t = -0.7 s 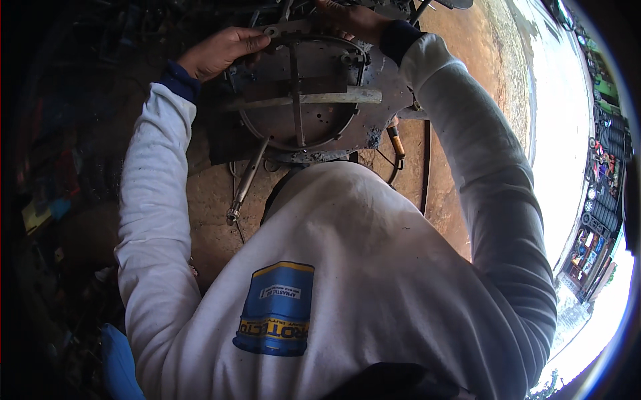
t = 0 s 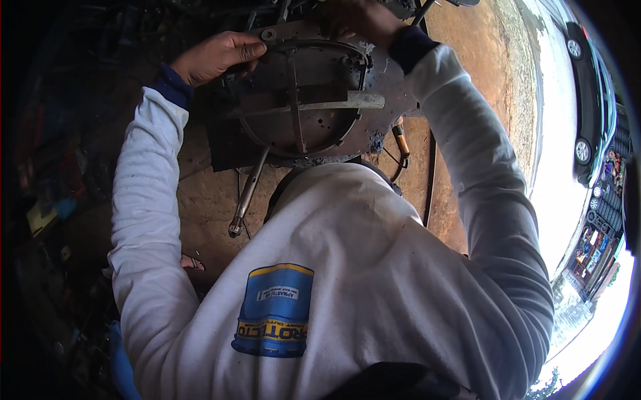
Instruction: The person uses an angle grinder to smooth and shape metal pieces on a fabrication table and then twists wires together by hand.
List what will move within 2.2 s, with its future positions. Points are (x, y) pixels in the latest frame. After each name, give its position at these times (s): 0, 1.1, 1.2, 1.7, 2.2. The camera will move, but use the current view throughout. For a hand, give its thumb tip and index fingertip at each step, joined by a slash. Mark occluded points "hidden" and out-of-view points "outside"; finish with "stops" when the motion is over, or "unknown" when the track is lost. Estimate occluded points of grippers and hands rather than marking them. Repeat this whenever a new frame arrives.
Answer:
curved metal rod: (311, 42) (309, 41) (311, 43) (323, 39) outside
left hand: (266, 48)/(253, 67) (267, 48)/(268, 63) (262, 52)/(266, 59) (264, 47)/(266, 36) (245, 11)/(248, 6)
right hand: outside/(315, 20) outside outside (463, 118)/(443, 115) (437, 134)/(425, 133)

